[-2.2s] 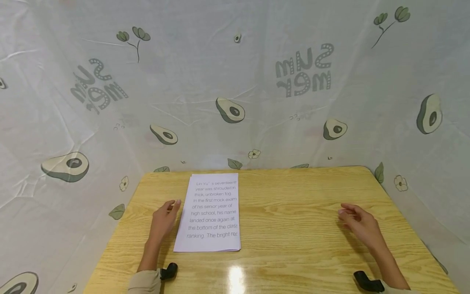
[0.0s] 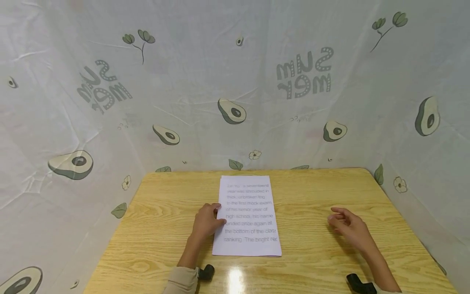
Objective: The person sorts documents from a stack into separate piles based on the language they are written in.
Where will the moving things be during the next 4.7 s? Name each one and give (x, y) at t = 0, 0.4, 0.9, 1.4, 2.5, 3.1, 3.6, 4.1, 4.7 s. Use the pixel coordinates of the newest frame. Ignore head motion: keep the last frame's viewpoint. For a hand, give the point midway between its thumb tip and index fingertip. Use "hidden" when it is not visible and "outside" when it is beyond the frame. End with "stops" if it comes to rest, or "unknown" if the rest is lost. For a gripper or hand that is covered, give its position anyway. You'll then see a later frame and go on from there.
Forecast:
stack of printed papers: (247, 215) (254, 217) (262, 219) (263, 220) (264, 218) (258, 223) stops
sheet with English text: (247, 215) (254, 217) (262, 218) (263, 218) (262, 217) (262, 217) (262, 217) (262, 216) (261, 212)
left hand: (227, 213) (235, 216) (241, 217) (241, 215) (239, 205) (238, 206) (239, 214) (238, 208) (236, 205)
right hand: (334, 213) (333, 213) (327, 213) (314, 212) (293, 208) (294, 208) (291, 210) (291, 209) (291, 207)

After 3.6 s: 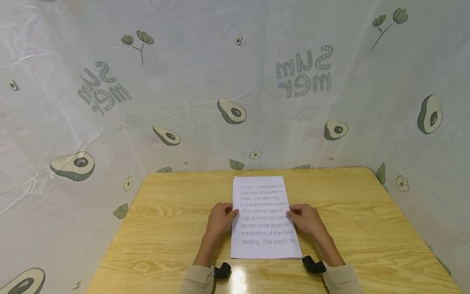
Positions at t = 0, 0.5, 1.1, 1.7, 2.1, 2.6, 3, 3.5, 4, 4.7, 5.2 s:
sheet with English text: (263, 216) (263, 216) (262, 212) (262, 209) (266, 207) (283, 207) (296, 208) (310, 210) (321, 212) (327, 212) (327, 214)
left hand: (240, 213) (239, 208) (237, 205) (237, 203) (240, 201) (256, 201) (269, 201) (282, 202) (293, 204) (300, 205) (300, 206)
right hand: (292, 210) (292, 209) (292, 206) (294, 203) (298, 203) (315, 203) (328, 203) (342, 204) (354, 208) (361, 208) (361, 209)

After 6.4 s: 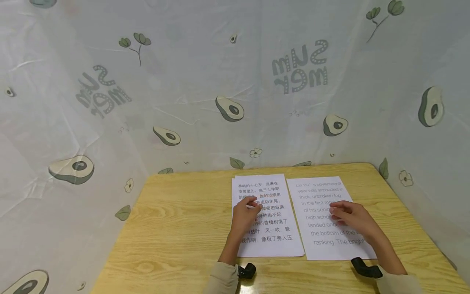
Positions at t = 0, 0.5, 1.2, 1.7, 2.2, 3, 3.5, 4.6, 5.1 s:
sheet with Chinese text: (265, 215) (265, 215) (265, 215) (264, 214) (265, 214) (264, 212) (265, 210) (245, 211) (226, 213)
left hand: (264, 202) (244, 203) (236, 206) (239, 209) (240, 207) (239, 206) (239, 205) (221, 206) (204, 208)
right hand: (335, 208) (311, 206) (296, 210) (296, 211) (295, 210) (296, 211) (297, 208) (278, 210) (258, 211)

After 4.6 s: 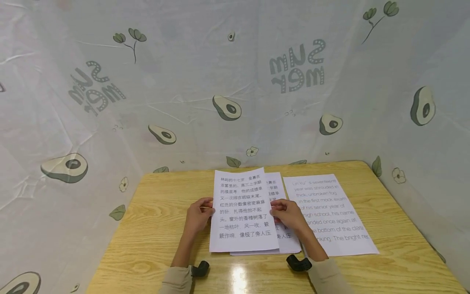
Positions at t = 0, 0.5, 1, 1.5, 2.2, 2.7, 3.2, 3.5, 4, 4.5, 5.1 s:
sheet with Chinese text: (242, 210) (223, 212) (205, 214) (197, 213) (197, 215) stops
sheet with Chinese text: (275, 196) (275, 196) (275, 196) (275, 196) (275, 196) (275, 196) (275, 196) (275, 196) (275, 196) (275, 196) (257, 210)
left hand: (218, 205) (200, 207) (184, 208) (176, 208) (177, 209) (173, 208) (206, 203) (225, 202) (234, 203) (236, 204) (238, 206)
right hand: (275, 208) (256, 209) (237, 210) (229, 210) (229, 211) (241, 209) (269, 206) (287, 204) (294, 205) stops

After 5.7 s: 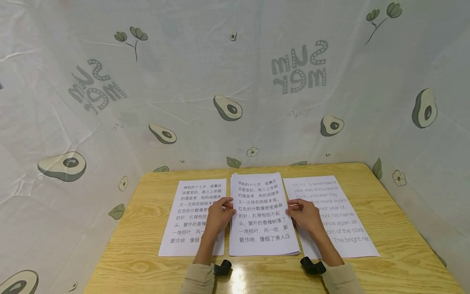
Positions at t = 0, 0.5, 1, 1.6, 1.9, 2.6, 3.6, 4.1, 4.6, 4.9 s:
sheet with Chinese text: (261, 212) (261, 213) (261, 210) (261, 208) (257, 210) (238, 212) (211, 215) (200, 215) stops
left hand: (239, 205) (238, 205) (237, 204) (235, 201) (232, 202) (214, 205) (188, 208) (178, 208) stops
right hand: (291, 207) (291, 209) (293, 206) (292, 204) (289, 206) (270, 208) (243, 212) (232, 212) stops

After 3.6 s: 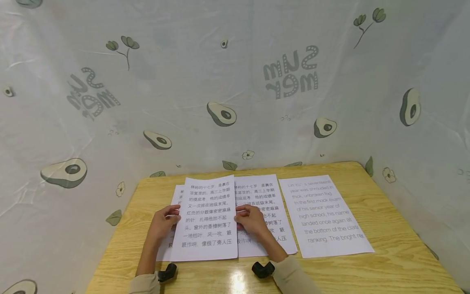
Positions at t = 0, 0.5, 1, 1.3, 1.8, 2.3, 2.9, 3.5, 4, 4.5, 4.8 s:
sheet with Chinese text: (208, 218) (197, 219) (194, 218) (194, 218) stops
left hand: (185, 212) (175, 212) (173, 213) (173, 213) (173, 213) (170, 213) (202, 209) (232, 206) stops
right hand: (239, 214) (229, 214) (226, 214) (226, 215) (226, 215) (228, 215) (248, 212) (279, 207) (288, 206) stops

